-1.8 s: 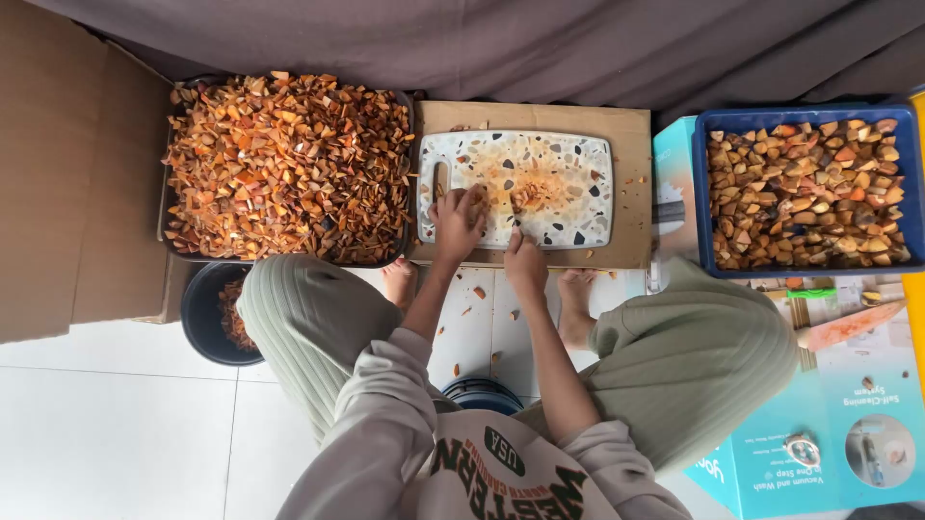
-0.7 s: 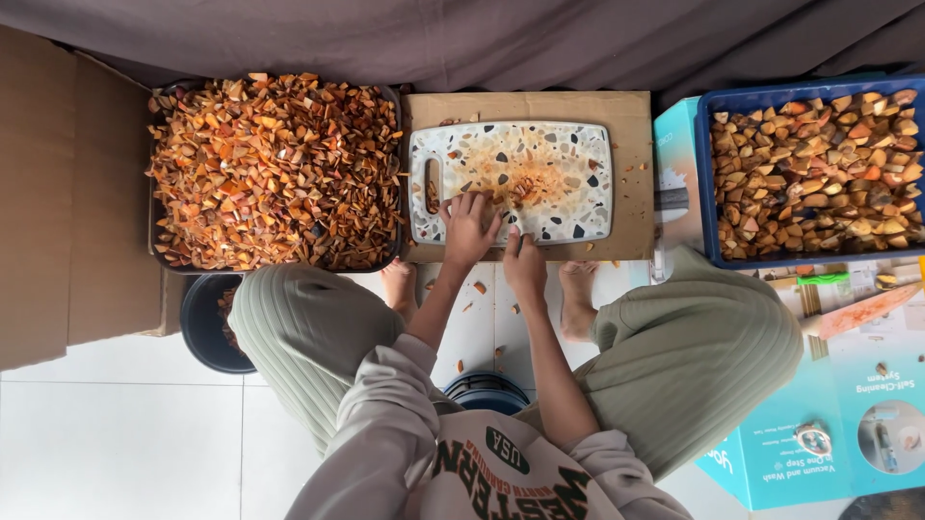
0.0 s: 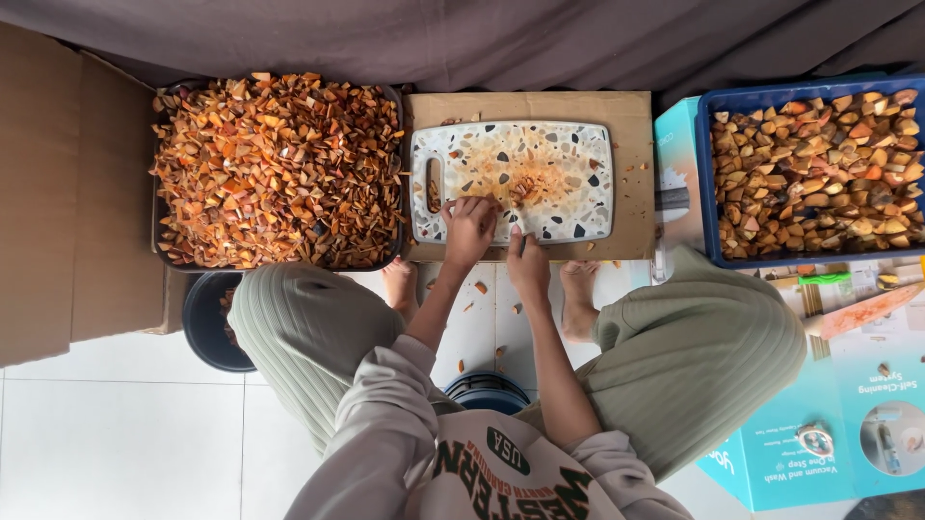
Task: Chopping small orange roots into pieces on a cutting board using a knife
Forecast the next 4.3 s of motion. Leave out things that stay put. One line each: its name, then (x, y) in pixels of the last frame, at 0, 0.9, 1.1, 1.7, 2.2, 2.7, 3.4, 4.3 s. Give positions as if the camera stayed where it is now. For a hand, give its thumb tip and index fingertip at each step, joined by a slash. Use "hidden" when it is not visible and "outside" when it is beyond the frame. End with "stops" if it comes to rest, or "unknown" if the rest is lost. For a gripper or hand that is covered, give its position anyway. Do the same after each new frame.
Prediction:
left hand: (494, 215)/(494, 211) (500, 213)/(499, 204) (501, 214)/(500, 203) (497, 214)/(500, 207) (498, 223)/(500, 214) (494, 235)/(493, 220) (497, 234)/(495, 216) (488, 235)/(492, 213)
right hand: (515, 228)/(518, 243) (512, 233)/(516, 251) (510, 232)/(515, 250) (503, 233)/(508, 252) (501, 228)/(511, 238) (503, 243)/(512, 258) (499, 236)/(507, 254) (511, 239)/(515, 252)

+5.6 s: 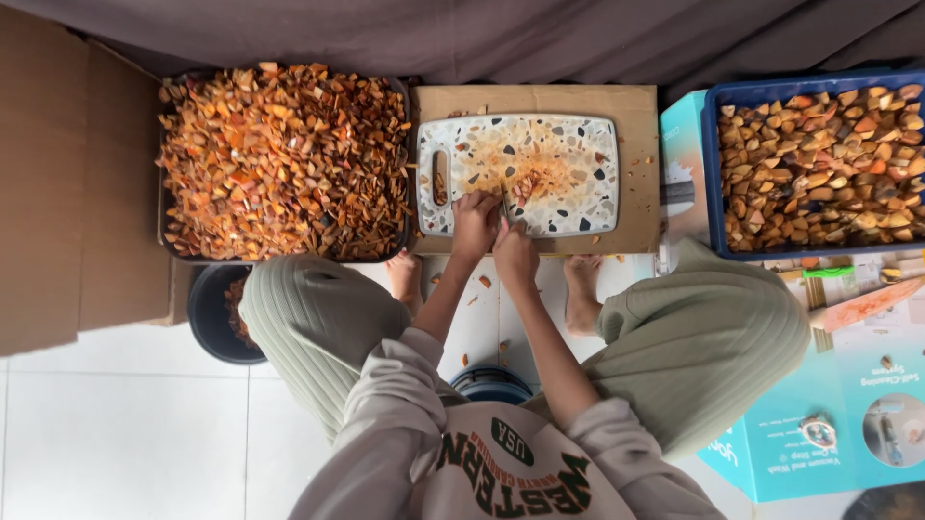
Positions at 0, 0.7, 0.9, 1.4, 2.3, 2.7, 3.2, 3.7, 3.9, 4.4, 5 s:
small kitchen knife: (504, 209) (505, 208) (509, 227) (501, 207) (500, 203) (508, 230) (516, 209) (516, 222) (512, 221) (503, 206) (503, 218)
left hand: (496, 206)/(500, 202) (496, 209)/(499, 205) (497, 208)/(499, 205) (493, 210)/(496, 206) (493, 208)/(496, 206) (489, 208)/(493, 199) (465, 216)/(465, 201) (495, 205)/(497, 192) stops
right hand: (500, 221)/(512, 232) (500, 223)/(509, 237) (509, 239)/(516, 256) (497, 224)/(505, 237) (495, 218)/(502, 234) (510, 246)/(511, 264) (516, 223)/(520, 236) (513, 229)/(514, 246) (510, 228)/(511, 246) (499, 215)/(506, 230) (500, 228)/(507, 245)

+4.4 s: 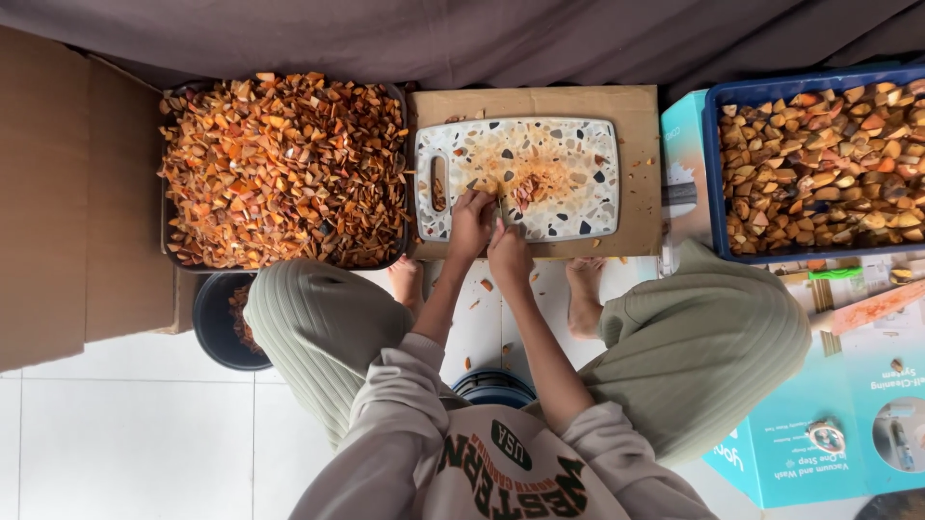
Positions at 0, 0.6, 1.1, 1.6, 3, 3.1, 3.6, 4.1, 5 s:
small kitchen knife: (500, 211) (500, 224) (503, 231) (500, 227) (502, 226) (504, 226) (515, 215) stops
small orange root piece: hidden hidden hidden hidden hidden hidden (462, 192) (492, 197) (498, 202)
left hand: (493, 203)/(495, 202) (495, 206)/(495, 204) (494, 208)/(493, 206) (491, 209)/(494, 204) (307, 171)/(290, 163) (311, 169)/(297, 165) (469, 194)/(467, 195) (492, 206)/(490, 189) (498, 206)/(498, 196)
right hand: (496, 221)/(504, 236) (498, 233)/(505, 250) (504, 243)/(508, 259) (495, 235)/(501, 253) (495, 241)/(501, 258) (495, 241)/(501, 256) (512, 228)/(517, 243) stops

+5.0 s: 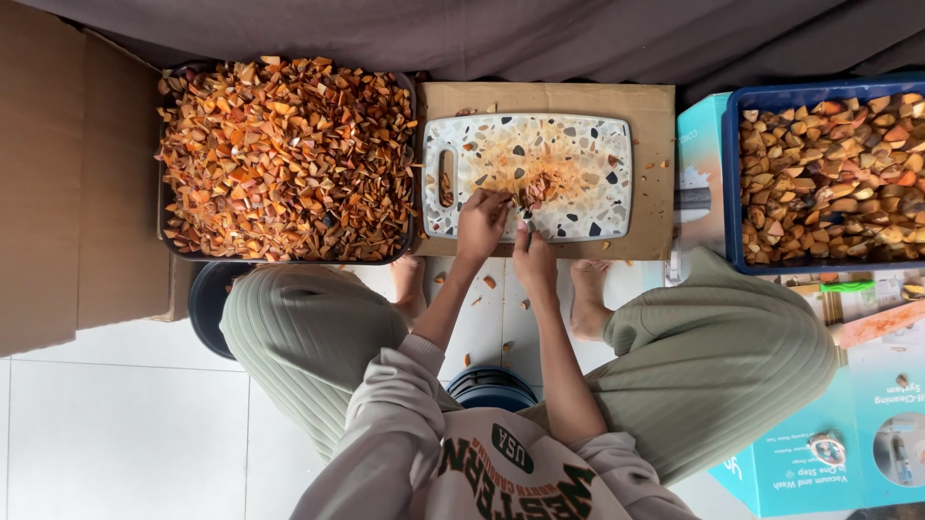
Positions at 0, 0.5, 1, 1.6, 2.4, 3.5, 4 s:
right hand: (522, 225)/(521, 242) (515, 220)/(516, 243) (512, 221)/(515, 239) (523, 244)/(522, 257) (524, 239)/(523, 254) (509, 230)/(519, 244) (517, 237)/(521, 257)

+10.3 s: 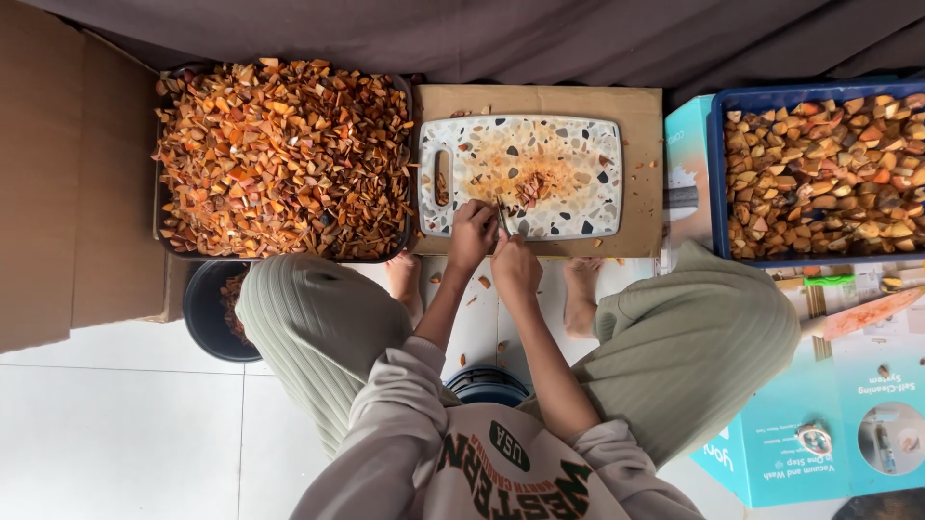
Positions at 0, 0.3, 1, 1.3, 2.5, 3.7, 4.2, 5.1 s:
small kitchen knife: (503, 220) (503, 219) (506, 214) (511, 237) (522, 207) (480, 228) (495, 231) (496, 227)
left hand: (496, 219)/(498, 212) (496, 217)/(498, 211) (498, 216)/(501, 215) (496, 214)/(499, 206) (302, 208)/(265, 204) (277, 167)/(254, 126) (272, 149)/(258, 124) (256, 125)/(253, 123)
right hand: (502, 230)/(508, 250) (498, 233)/(510, 245) (504, 228)/(506, 246) (511, 255)/(513, 270) (518, 219)/(518, 243) (473, 242)/(472, 267) (492, 244)/(491, 267) (497, 248)/(497, 264)

